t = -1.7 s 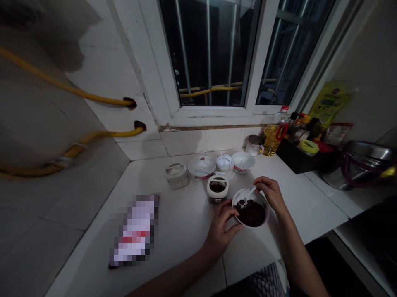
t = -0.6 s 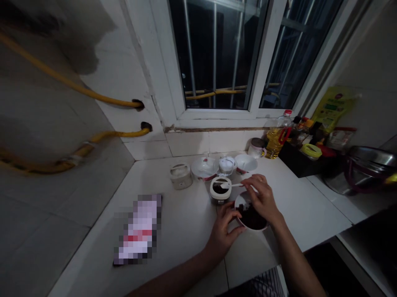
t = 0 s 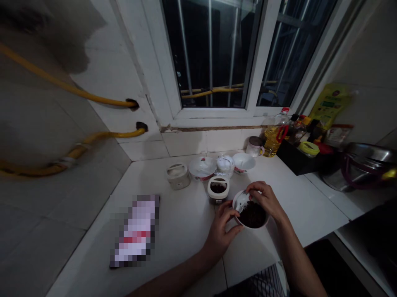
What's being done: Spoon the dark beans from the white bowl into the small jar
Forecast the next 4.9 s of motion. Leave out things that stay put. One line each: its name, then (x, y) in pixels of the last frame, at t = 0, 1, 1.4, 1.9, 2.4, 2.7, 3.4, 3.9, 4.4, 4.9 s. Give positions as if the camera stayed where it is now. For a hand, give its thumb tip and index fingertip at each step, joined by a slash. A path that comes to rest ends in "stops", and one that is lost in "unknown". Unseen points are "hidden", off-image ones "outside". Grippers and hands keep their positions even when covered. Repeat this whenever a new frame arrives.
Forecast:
small white plastic spoon: (246, 198) (249, 195) (249, 196) (249, 196) (248, 196) (246, 194) (245, 189) (248, 196) stops
right hand: (251, 191)/(245, 194) (259, 186)/(255, 187) (258, 186)/(255, 187) (258, 186)/(254, 187) (256, 187)/(252, 190) (256, 183)/(253, 186) (258, 182)/(253, 185) (254, 188)/(249, 191) (251, 191)/(247, 195) (254, 188)/(250, 192)

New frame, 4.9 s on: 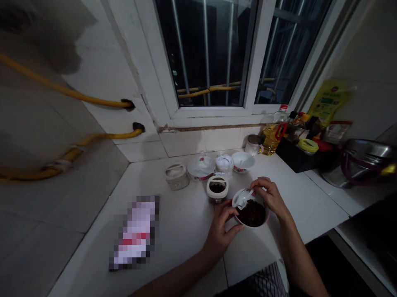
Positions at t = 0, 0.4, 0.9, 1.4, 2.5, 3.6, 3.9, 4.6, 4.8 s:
small white plastic spoon: (247, 197) (245, 201) (249, 197) (233, 182) (247, 197) (229, 183) (251, 193) (247, 197) (247, 196)
right hand: (254, 186)/(250, 191) (251, 194)/(246, 199) (256, 187)/(252, 190) (245, 177)/(240, 178) (252, 188)/(248, 190) (243, 183)/(234, 184) (259, 183)/(254, 187) (252, 187)/(248, 190) (253, 186)/(251, 188)

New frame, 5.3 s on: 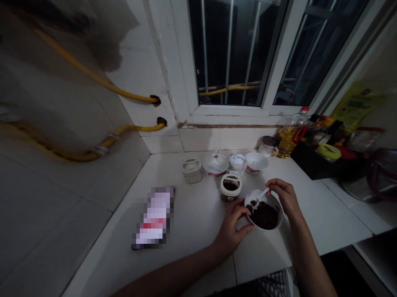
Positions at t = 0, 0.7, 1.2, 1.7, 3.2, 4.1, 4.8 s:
small white plastic spoon: (261, 196) (262, 195) (246, 181) (263, 194) (256, 185) (259, 195) (261, 196)
right hand: (268, 185)/(267, 187) (271, 185)/(268, 186) (259, 178)/(254, 178) (272, 185)/(267, 188) (267, 180)/(264, 181) (267, 189)/(261, 191) (269, 188)/(265, 188)

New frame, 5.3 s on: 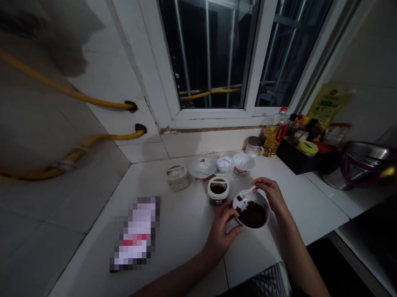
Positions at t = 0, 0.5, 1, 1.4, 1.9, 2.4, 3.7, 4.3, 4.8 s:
small white plastic spoon: (247, 191) (229, 185) (248, 195) (245, 200) (248, 197) (248, 194) (246, 200) (245, 204) (249, 201)
right hand: (255, 184)/(253, 184) (239, 185)/(231, 185) (257, 185)/(252, 187) (250, 193)/(244, 196) (255, 188)/(250, 191) (255, 185)/(252, 186) (252, 192)/(247, 195) (251, 196)/(245, 199) (255, 190)/(251, 192)

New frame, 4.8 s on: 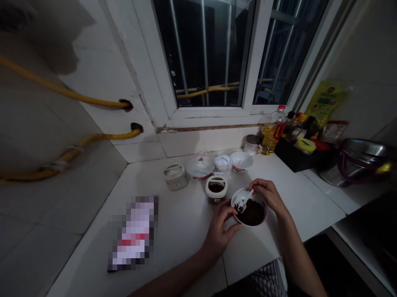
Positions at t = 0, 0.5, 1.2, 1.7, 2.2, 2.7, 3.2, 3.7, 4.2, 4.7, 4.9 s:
small white plastic spoon: (247, 199) (246, 187) (254, 195) (256, 195) (251, 191) (247, 196) (247, 193) (229, 180) (246, 194) stops
right hand: (253, 188)/(249, 190) (254, 178)/(251, 179) (265, 188)/(258, 191) (264, 188)/(258, 191) (257, 181)/(250, 183) (253, 185)/(248, 188) (255, 182)/(252, 183) (242, 177)/(236, 178) (254, 183)/(249, 186) (249, 189)/(244, 193) (253, 185)/(249, 187)

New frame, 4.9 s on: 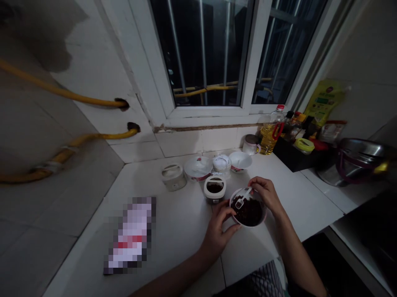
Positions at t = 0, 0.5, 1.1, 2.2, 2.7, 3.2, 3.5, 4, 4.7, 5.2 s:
small white plastic spoon: (244, 197) (244, 189) (231, 184) (242, 196) (244, 194) (232, 182) (227, 183) (242, 203) (246, 199) (247, 200)
right hand: (252, 186)/(248, 188) (252, 179)/(249, 180) (245, 182)/(238, 182) (250, 185)/(246, 189) (252, 183)/(250, 186) (245, 177)/(240, 179) (242, 185)/(233, 183) (248, 193)/(244, 197) (255, 187)/(251, 191) (255, 190)/(250, 193)

